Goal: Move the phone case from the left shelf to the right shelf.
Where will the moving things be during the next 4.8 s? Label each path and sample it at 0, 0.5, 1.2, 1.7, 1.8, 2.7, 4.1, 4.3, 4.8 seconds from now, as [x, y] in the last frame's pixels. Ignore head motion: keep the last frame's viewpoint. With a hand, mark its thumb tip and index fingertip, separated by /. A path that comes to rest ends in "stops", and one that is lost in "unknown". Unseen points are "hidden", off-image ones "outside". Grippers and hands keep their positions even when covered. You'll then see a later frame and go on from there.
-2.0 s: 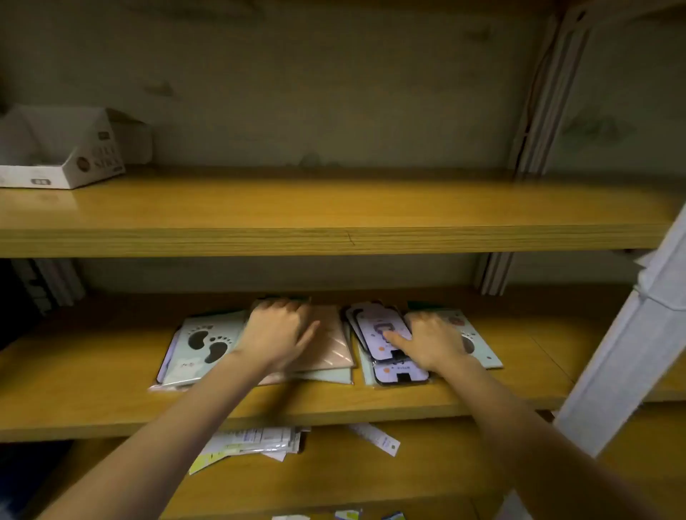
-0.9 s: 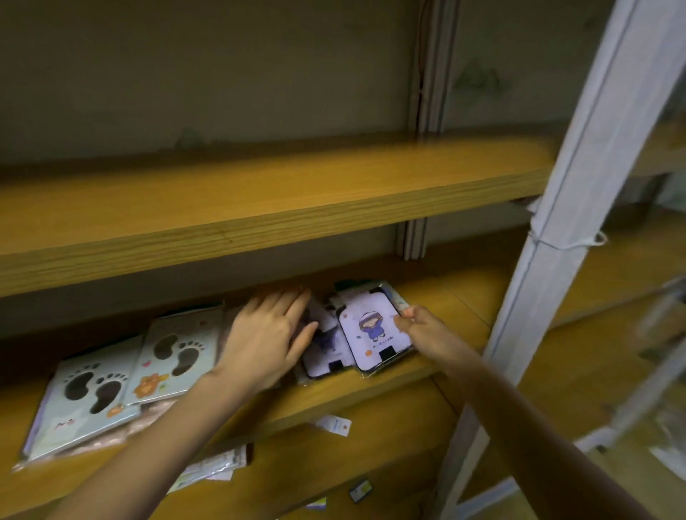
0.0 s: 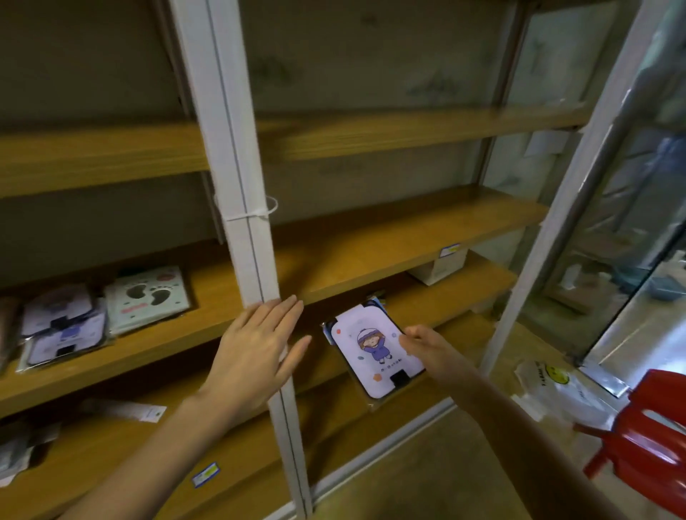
purple cartoon phone case: [374, 348] [479, 273] [513, 213] [512, 200] [510, 200] [506, 205] stops
left hand: [311, 332]/[297, 310] [433, 246]/[409, 245] [477, 204]/[453, 205] [489, 201]/[463, 204] [490, 200]/[465, 203] [474, 217]/[446, 223] [116, 398]/[61, 415] [46, 371]/outside outside
right hand: [398, 335]/[394, 337] [499, 269]/[504, 275] [531, 204]/[525, 210] [524, 192]/[517, 195] [521, 192]/[515, 196] [486, 198]/[472, 191] [152, 352]/[120, 333] [93, 331]/[70, 310] [56, 310]/[68, 291]

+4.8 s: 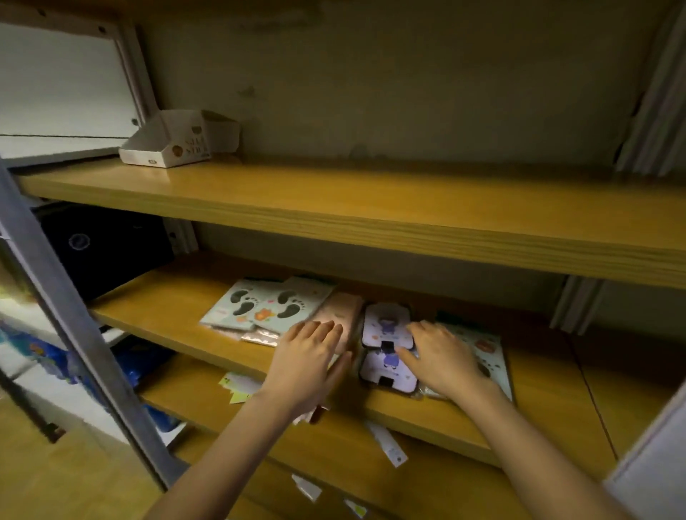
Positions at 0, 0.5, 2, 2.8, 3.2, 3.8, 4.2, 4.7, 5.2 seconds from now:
purple cartoon phone case: [387, 325] [383, 320] outside hidden hidden outside outside outside outside
left hand: [350, 351]/[336, 341] [326, 326]/[324, 314] outside unknown
right hand: [394, 342]/[404, 324] [358, 329]/[407, 318] outside unknown

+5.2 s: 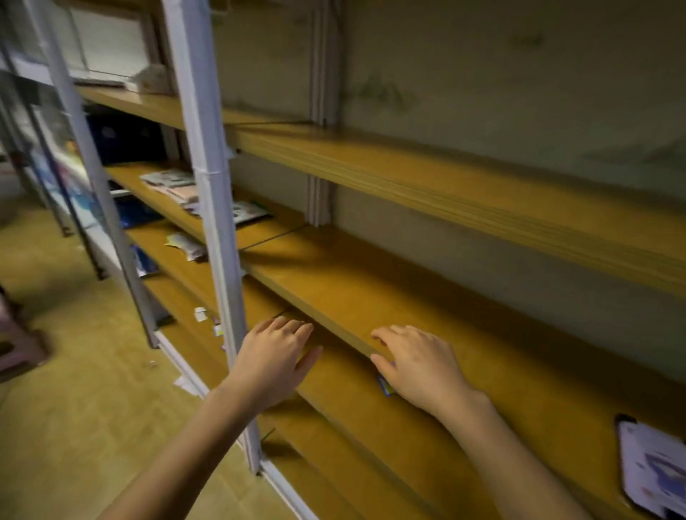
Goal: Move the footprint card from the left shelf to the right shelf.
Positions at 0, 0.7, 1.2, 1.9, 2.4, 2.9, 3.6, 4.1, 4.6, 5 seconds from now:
green-topped bear footprint card: [247, 212] [247, 212] [247, 212] [247, 212] [239, 218] [213, 210] [139, 255] [148, 309] [293, 346] [402, 347]
left hand: [322, 346]/[308, 336] [110, 280]/[112, 280] [114, 227]/[118, 221] [169, 189]/[172, 196] [189, 186]/[202, 193] [189, 190]/[204, 190] [151, 229]/[163, 223] [169, 266]/[202, 259] [301, 299]/[330, 288] [376, 313]/[397, 298]
right hand: [365, 344]/[362, 317] [132, 268]/[143, 256] [136, 222]/[142, 215] [205, 195]/[223, 195] [214, 205]/[249, 217] [208, 197]/[216, 206] [141, 244]/[150, 251] [158, 312]/[158, 313] [320, 357]/[315, 356] [430, 357]/[437, 359]

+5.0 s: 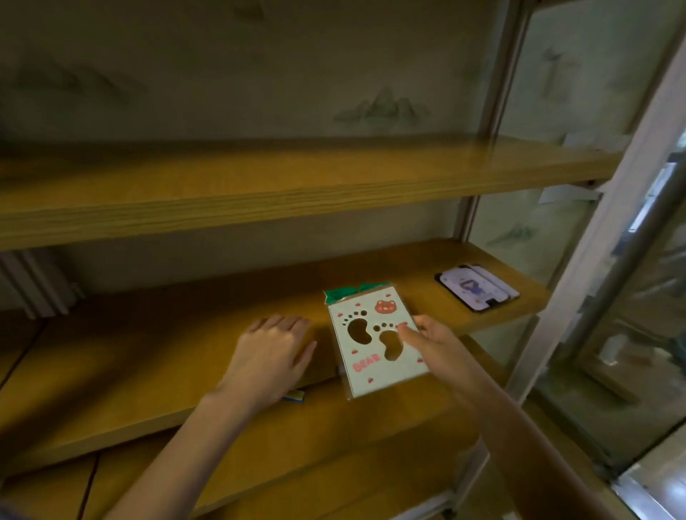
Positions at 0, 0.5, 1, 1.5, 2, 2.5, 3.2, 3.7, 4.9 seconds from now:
green-topped bear footprint card: [375, 339] [372, 308] stops
left hand: [323, 334]/[318, 307] [336, 317]/[315, 313] [322, 338]/[301, 330] [204, 437]/[176, 438] outside outside outside outside outside
right hand: [396, 326]/[392, 324] [385, 293]/[386, 293] [377, 303]/[379, 283] [240, 390]/[227, 383] outside outside outside outside outside

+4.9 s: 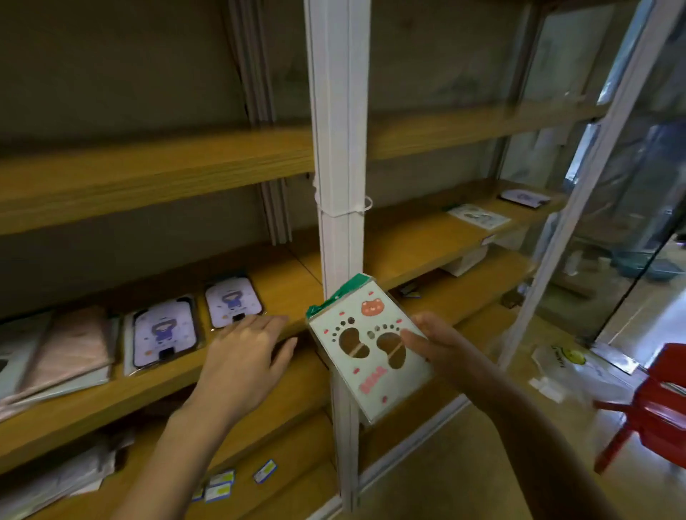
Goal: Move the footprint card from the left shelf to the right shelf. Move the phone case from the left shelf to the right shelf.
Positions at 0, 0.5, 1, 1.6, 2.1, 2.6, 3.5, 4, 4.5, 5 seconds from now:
green-topped bear footprint card: [370, 347] [534, 322] [579, 265] [517, 211] [479, 209] stops
left hand: [300, 334]/[291, 307] [481, 311]/[463, 287] [533, 248]/[518, 235] [495, 204]/[481, 197] [486, 200]/[467, 209] [486, 210]/[468, 214] [477, 295]/[452, 299] [434, 407]/[394, 414] [249, 407]/[207, 402] [183, 351]/[166, 358]
right hand: [398, 328]/[396, 327] [573, 314]/[557, 315] [608, 257]/[600, 258] [536, 201]/[531, 204] [495, 197]/[490, 200] [494, 197]/[483, 188] [480, 263]/[462, 267] [419, 357]/[391, 360] [249, 363]/[225, 360] [217, 290]/[225, 272]

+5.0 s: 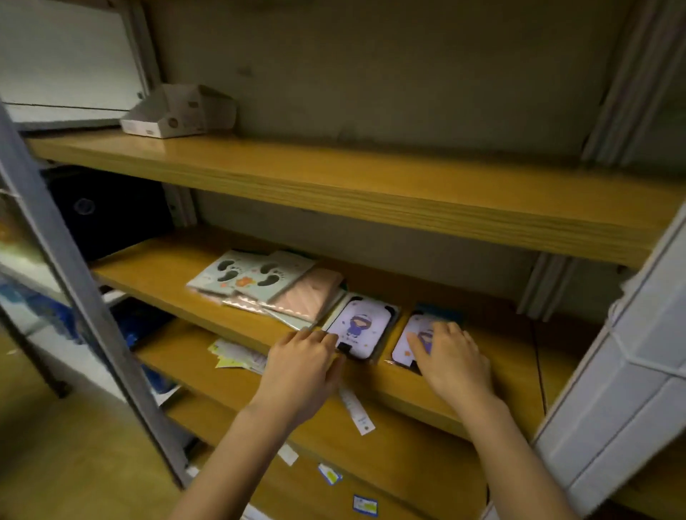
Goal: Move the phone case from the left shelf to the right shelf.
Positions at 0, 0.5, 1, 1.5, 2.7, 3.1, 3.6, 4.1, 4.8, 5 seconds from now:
purple cartoon phone case with blue tab: [422, 339] [418, 338] [414, 347] [480, 504] hidden hidden hidden outside hidden hidden
left hand: [342, 361]/[331, 354] [355, 309]/[361, 298] [343, 316]/[358, 306] [413, 400]/[430, 383] unknown
right hand: [409, 327]/[433, 313] [394, 337]/[454, 340] [425, 346]/[440, 353] [506, 519]/[510, 511] unknown

